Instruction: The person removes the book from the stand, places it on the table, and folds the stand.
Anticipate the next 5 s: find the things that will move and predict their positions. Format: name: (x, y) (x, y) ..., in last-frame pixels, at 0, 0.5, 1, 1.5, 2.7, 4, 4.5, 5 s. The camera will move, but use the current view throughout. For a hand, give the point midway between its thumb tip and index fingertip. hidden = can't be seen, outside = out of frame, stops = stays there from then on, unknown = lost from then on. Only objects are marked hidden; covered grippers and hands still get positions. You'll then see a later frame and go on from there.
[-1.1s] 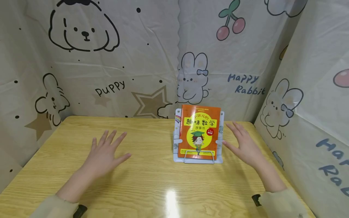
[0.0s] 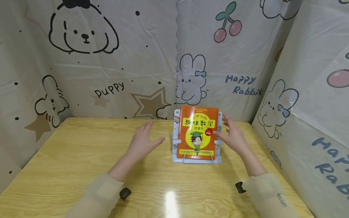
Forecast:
orange children's math book: (198, 133) (198, 133) (198, 132) (198, 132) (199, 132) (199, 127) (200, 122) (202, 117)
left hand: (159, 128) (173, 129) (182, 129) (182, 128) (180, 127) (180, 122) (181, 118) (181, 113)
right hand: (216, 122) (217, 121) (215, 122) (214, 123) (215, 125) (217, 120) (218, 116) (220, 111)

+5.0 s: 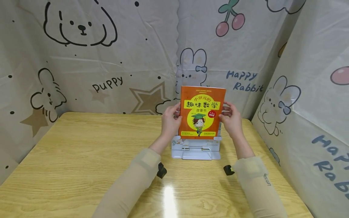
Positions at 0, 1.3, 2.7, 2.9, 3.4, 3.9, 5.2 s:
orange children's math book: (202, 113) (201, 100) (167, 107) (160, 112) (150, 122) (140, 132) (131, 139)
left hand: (181, 109) (175, 96) (141, 102) (136, 106) (126, 115) (117, 124) (113, 131)
right hand: (220, 108) (221, 97) (193, 105) (187, 108) (176, 115) (164, 122) (153, 130)

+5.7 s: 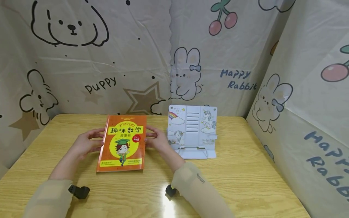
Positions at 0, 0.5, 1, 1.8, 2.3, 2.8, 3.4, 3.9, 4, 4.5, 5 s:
left hand: (106, 135) (106, 136) (105, 139) (104, 138) (109, 133) (117, 131) (128, 131) (135, 129) (137, 129) (149, 129) (159, 129)
right hand: (145, 132) (142, 134) (141, 136) (140, 138) (145, 131) (155, 125) (174, 118) (187, 115) (189, 115) (200, 116) (209, 119)

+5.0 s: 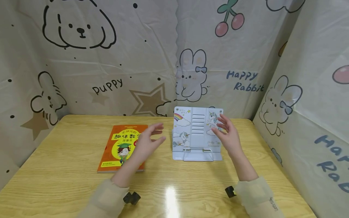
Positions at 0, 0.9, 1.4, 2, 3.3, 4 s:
left hand: (165, 130) (173, 129) (174, 126) (173, 125) (173, 127) (171, 129)
right hand: (215, 121) (219, 127) (218, 126) (219, 125) (216, 123) (213, 121)

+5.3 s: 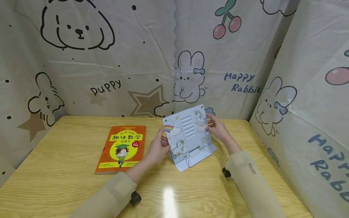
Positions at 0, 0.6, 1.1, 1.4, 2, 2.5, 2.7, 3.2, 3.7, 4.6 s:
left hand: (170, 136) (170, 138) (171, 141) (171, 141) (167, 129) (167, 129) (168, 130) (167, 132) (168, 134) (168, 136)
right hand: (205, 120) (202, 119) (201, 119) (200, 119) (196, 124) unknown

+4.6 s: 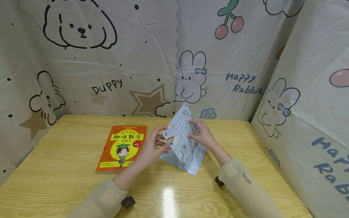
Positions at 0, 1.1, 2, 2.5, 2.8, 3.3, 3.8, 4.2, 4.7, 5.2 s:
left hand: (169, 136) (169, 138) (171, 140) (171, 142) (171, 143) (171, 144) (171, 143) (169, 141) (170, 140) (174, 140)
right hand: (188, 127) (185, 132) (184, 132) (183, 132) (182, 131) (181, 131) (182, 132) (181, 138) (180, 145) (181, 144)

